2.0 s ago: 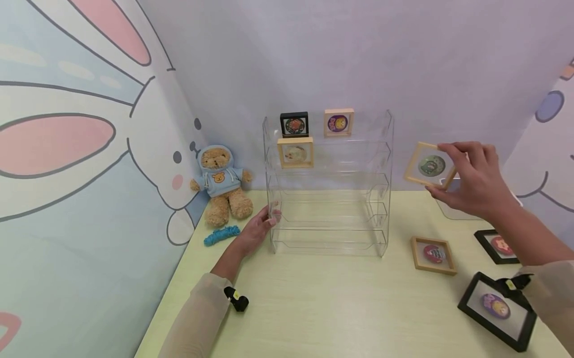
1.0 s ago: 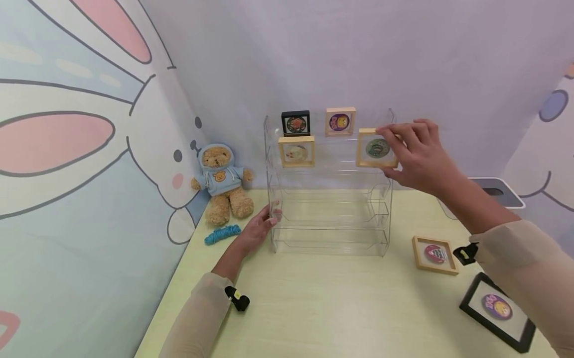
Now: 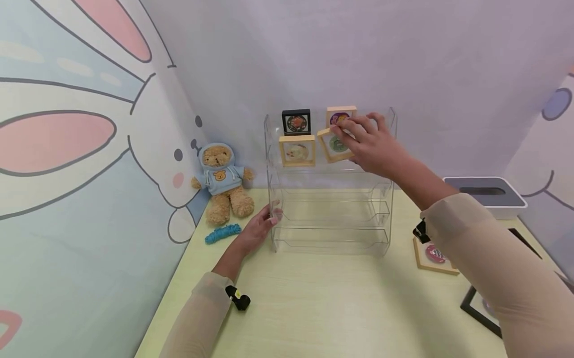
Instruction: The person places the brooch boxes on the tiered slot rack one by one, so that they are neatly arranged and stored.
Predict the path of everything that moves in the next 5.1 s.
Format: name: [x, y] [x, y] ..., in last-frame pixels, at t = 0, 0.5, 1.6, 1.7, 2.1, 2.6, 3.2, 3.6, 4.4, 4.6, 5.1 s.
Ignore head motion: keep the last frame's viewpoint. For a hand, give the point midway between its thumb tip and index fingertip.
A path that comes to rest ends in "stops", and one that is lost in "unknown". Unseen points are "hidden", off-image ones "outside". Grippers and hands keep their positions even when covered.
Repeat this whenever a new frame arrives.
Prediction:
wooden box with red brooch: [435, 256] [435, 256] [435, 256] [435, 256] [435, 256] [435, 256] [438, 253] [439, 253] [447, 233] [449, 222] [446, 196]
right hand: [344, 144] [344, 147] [394, 155] [414, 162] [457, 216] [448, 253] [443, 258] [443, 258] [454, 239] [455, 226] [458, 201]

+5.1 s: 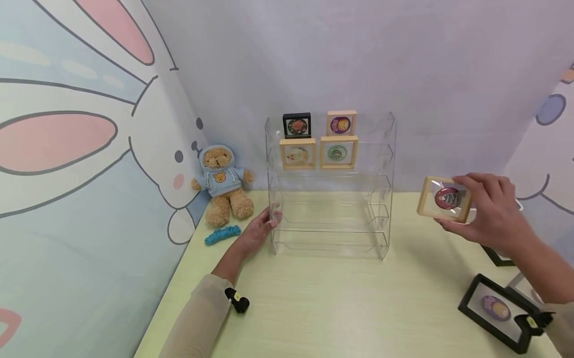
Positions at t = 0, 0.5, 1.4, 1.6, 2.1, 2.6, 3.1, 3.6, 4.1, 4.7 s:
wooden box with red brooch: [445, 200] [417, 186] [332, 175] [320, 177] [298, 180] [291, 180] [292, 181] [295, 184] stops
right hand: [456, 205] [425, 188] [337, 178] [324, 181] [303, 184] [295, 184] [297, 184] [304, 187] [307, 184] [356, 186]

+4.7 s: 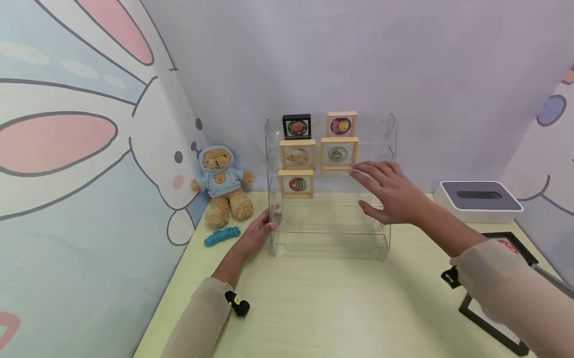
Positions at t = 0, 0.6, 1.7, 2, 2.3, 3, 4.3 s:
black box with red-orange brooch: [506, 248] hidden [506, 250] [505, 249] [501, 248] [487, 245] [454, 204]
right hand: [357, 188] [436, 209] [523, 251] [517, 247] [511, 247] [500, 250] [468, 210]

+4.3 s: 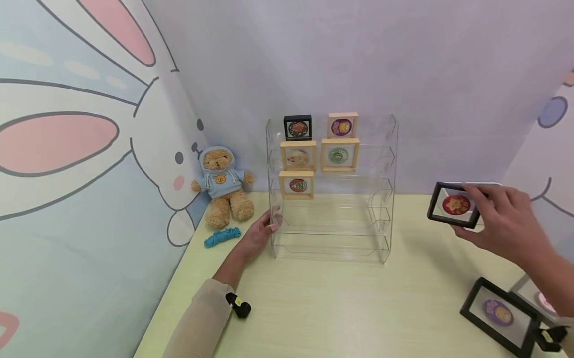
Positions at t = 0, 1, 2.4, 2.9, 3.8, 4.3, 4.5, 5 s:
black box with red-orange brooch: [455, 205] [386, 180] [337, 182] [340, 183] [339, 187] stops
right hand: [469, 211] [392, 182] [341, 186] [343, 184] [347, 189] [361, 185] [375, 186] [424, 195]

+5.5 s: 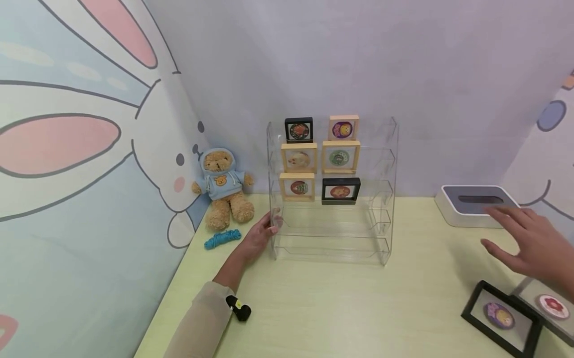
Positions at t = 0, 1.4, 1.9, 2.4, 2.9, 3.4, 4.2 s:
gray box with red flower brooch: [553, 306] hidden hidden hidden [519, 254] [493, 228] [425, 201]

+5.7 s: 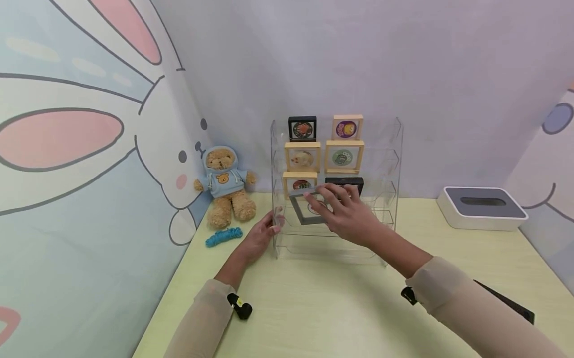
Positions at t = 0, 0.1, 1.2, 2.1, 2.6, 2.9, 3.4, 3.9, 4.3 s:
gray box with red flower brooch: [315, 206] [311, 207] [298, 210] stops
right hand: [316, 208] [312, 208] [302, 213] [305, 220] [325, 223] [347, 228] [404, 238] [451, 267] [480, 291]

